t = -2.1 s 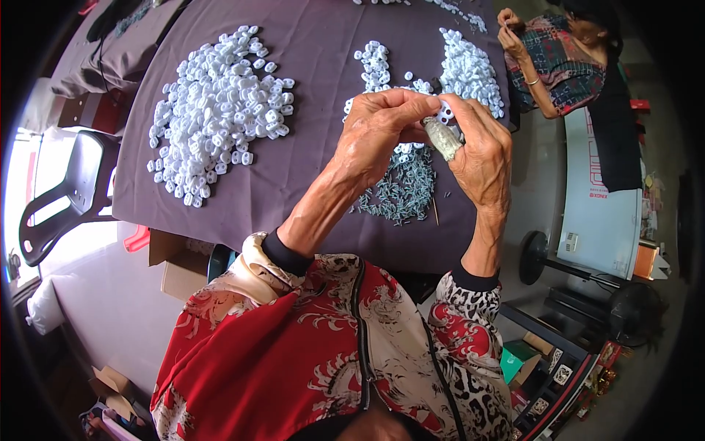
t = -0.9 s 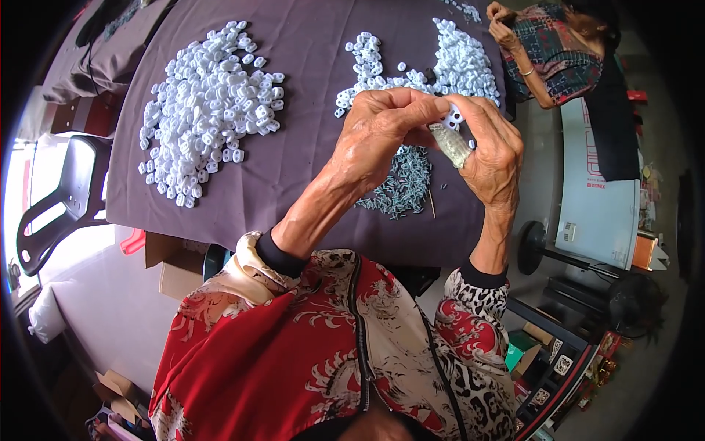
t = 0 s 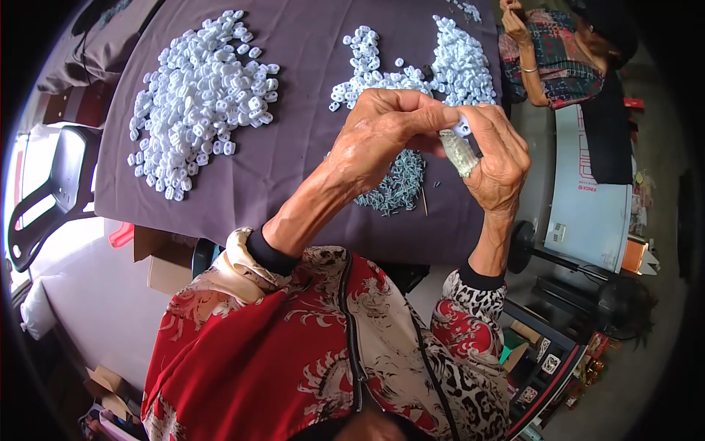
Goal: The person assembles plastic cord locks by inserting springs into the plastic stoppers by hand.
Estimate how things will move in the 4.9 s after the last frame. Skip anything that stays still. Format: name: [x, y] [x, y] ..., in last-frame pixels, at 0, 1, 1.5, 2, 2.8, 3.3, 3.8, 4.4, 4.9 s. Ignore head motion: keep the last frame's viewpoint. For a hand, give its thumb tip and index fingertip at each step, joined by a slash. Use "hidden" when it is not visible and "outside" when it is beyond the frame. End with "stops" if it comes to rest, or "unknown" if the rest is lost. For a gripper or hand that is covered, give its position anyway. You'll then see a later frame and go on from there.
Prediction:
white plastic cord lock: [463, 126] [456, 120] [453, 121] [451, 119] [453, 116] [453, 115] [452, 117] [453, 106] [443, 106]
left hand: [450, 109]/[453, 123] [446, 105]/[448, 114] [439, 106]/[444, 116] [439, 103]/[442, 117] [440, 96]/[444, 112] [441, 98]/[445, 112] [439, 97]/[444, 108] [443, 105]/[443, 105] [429, 110]/[431, 114]
right hand: [449, 130]/[462, 108] [447, 127]/[461, 103] [441, 126]/[455, 107] [444, 126]/[456, 108] [447, 128]/[462, 97] [446, 124]/[460, 99] [448, 128]/[457, 102] [463, 113]/[458, 104] [453, 117]/[454, 108]

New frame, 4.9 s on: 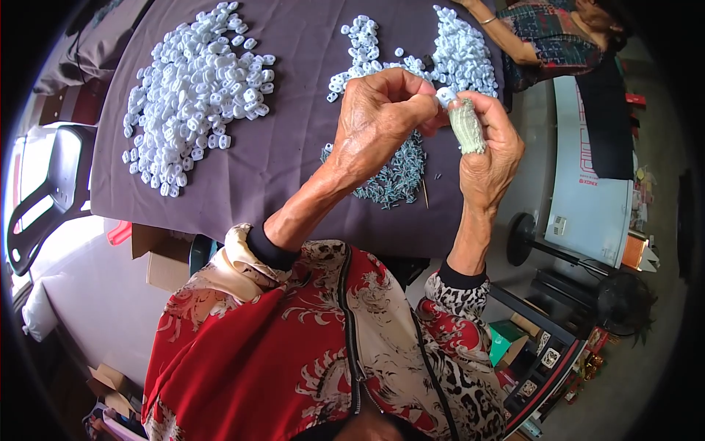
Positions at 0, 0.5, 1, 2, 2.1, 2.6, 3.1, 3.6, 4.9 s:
white plastic cord lock: [446, 97] [458, 91] [447, 96] [455, 97] [452, 96] [443, 87] [438, 85] [459, 84] hidden
left hand: [431, 100]/[433, 105] [449, 105]/[450, 112] [439, 103]/[439, 109] [439, 87]/[443, 101] [433, 89]/[438, 99] [422, 88]/[427, 94] [425, 88]/[425, 92] [423, 98]/[423, 101] [345, 70]/[353, 76]
right hand: [457, 108]/[457, 99] [474, 114]/[464, 93] [460, 104]/[454, 99] [479, 113]/[463, 91] [478, 111]/[459, 88] [470, 98]/[448, 79] [455, 84]/[446, 83] [476, 86]/[462, 79] [404, 140]/[390, 141]

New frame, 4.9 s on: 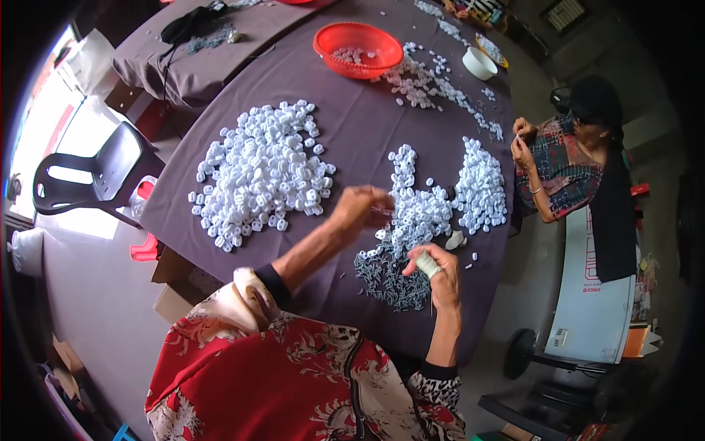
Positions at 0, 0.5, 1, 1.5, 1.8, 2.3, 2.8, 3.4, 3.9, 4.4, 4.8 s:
small white plastic plunger: hidden hidden hidden hidden hidden hidden [384, 218] [399, 219] [447, 206] [453, 220] [450, 225]
left hand: [386, 192]/[391, 198] [396, 178]/[396, 181] [384, 264]/[384, 262] [381, 264]/[384, 259] [369, 217]/[364, 211] [374, 216]/[370, 211] [383, 219]/[382, 215] [399, 221]/[397, 218] [444, 207]/[445, 206] [451, 220]/[451, 217] [448, 229]/[450, 224]
right hand: [421, 257]/[410, 256] [411, 265]/[403, 265] [416, 240]/[415, 232] [399, 214]/[392, 204] [414, 234]/[409, 224] [392, 275]/[388, 268] [384, 266]/[381, 258] [392, 262]/[394, 261] [453, 243]/[445, 238] [481, 233]/[471, 225] [469, 253]/[456, 226]

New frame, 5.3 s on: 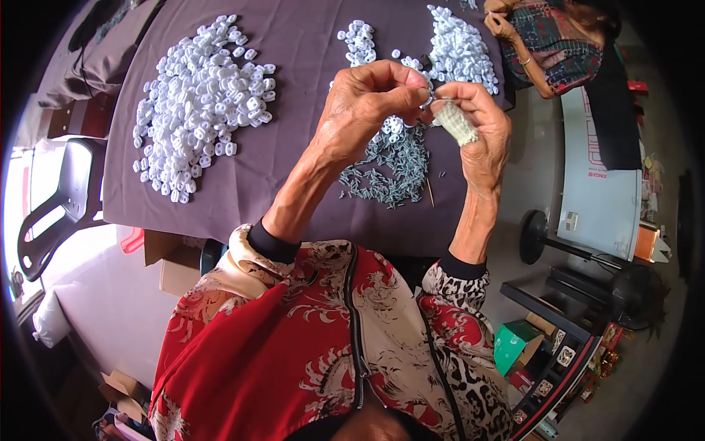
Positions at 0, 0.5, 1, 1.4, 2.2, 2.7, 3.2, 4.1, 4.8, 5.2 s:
small white plastic plunger: [426, 98] [422, 103] [435, 105] [439, 100] [436, 109] [438, 112] [439, 110] [417, 83] [375, 53] [374, 53]
small metal spring: [439, 99] [440, 96] [440, 93] [443, 97] [448, 107] [449, 107] [451, 107] hidden [378, 44] [374, 46]
left hand: [425, 94]/[423, 91] [419, 88]/[418, 92] [428, 91]/[432, 89] [436, 102]/[438, 78] [434, 115]/[439, 84] [434, 116]/[440, 84] [434, 112]/[433, 80] [412, 85]/[413, 68] [366, 52]/[370, 44] [369, 54]/[372, 49]
right hand: [443, 106]/[438, 90] [431, 112]/[431, 99] [456, 94]/[452, 86] [460, 96]/[458, 90] [467, 123]/[451, 99] [462, 115]/[451, 96] [465, 116]/[450, 100] [456, 104]/[447, 90] [365, 122]/[359, 113] [351, 131]/[354, 131]

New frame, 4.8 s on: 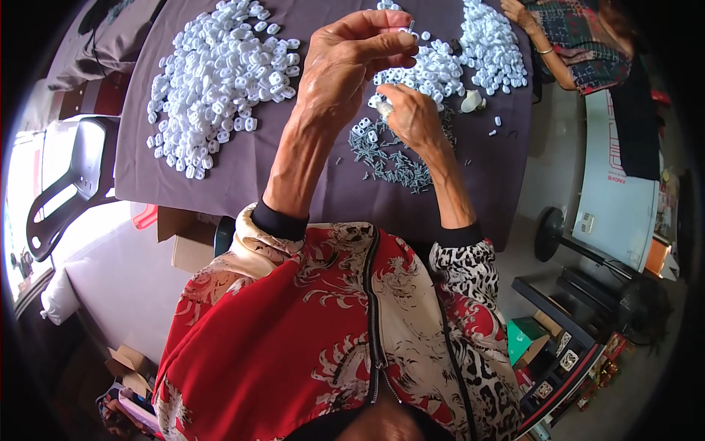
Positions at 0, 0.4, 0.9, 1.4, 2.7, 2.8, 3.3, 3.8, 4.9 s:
small white plastic plunger: [409, 32] [408, 33] [417, 47] [432, 61] [441, 77] [450, 78] [454, 65] stops
white plastic cord lock housing: hidden hidden [443, 79] [448, 88] [469, 94] [470, 94] [475, 71] [480, 61] [476, 53]
left hand: [400, 30]/[403, 23] [403, 33]/[405, 28] [420, 52]/[415, 43] [439, 67]/[434, 55] [441, 86]/[440, 74] [456, 86]/[454, 76] [457, 70]/[455, 59] [461, 72]/[457, 61] [465, 70]/[460, 59]
right hand: [391, 103]/[385, 93] [377, 111]/[379, 112] [459, 89]/[441, 79] [469, 103]/[451, 83] [476, 98]/[465, 91] [477, 99]/[467, 89] [485, 83]/[482, 56] [495, 81]/[489, 49] [491, 70]/[485, 37]

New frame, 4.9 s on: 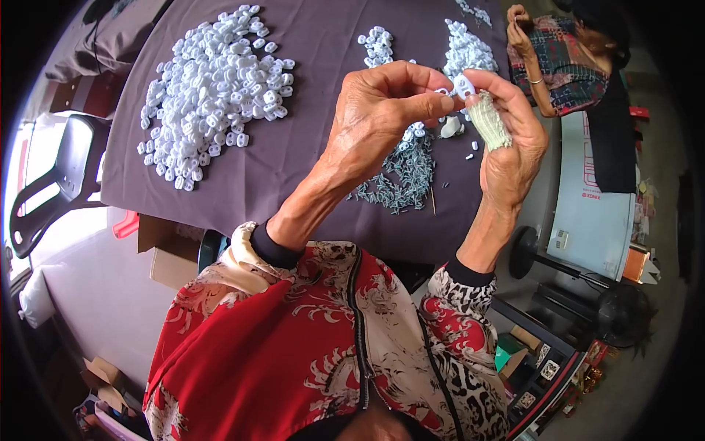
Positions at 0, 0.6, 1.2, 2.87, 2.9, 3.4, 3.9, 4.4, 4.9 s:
white plastic cord lock housing: [463, 86] [465, 91] [466, 90] [461, 91] [460, 91] [452, 94] [449, 94] [448, 101] [445, 108]
left hand: [452, 102]/[448, 91] [447, 105]/[447, 97] [451, 101]/[450, 99] [449, 104]/[449, 96] [448, 104]/[448, 96] [447, 103]/[445, 97] [437, 84]/[440, 94] [436, 91]/[441, 99] [435, 91]/[440, 98]
right hand: [475, 102]/[472, 72] [478, 104]/[475, 76] [476, 102]/[474, 73] [471, 102]/[469, 76] [470, 103]/[468, 77] [466, 106]/[458, 81] [449, 110]/[454, 76] [445, 116]/[451, 84] [444, 119]/[450, 87]

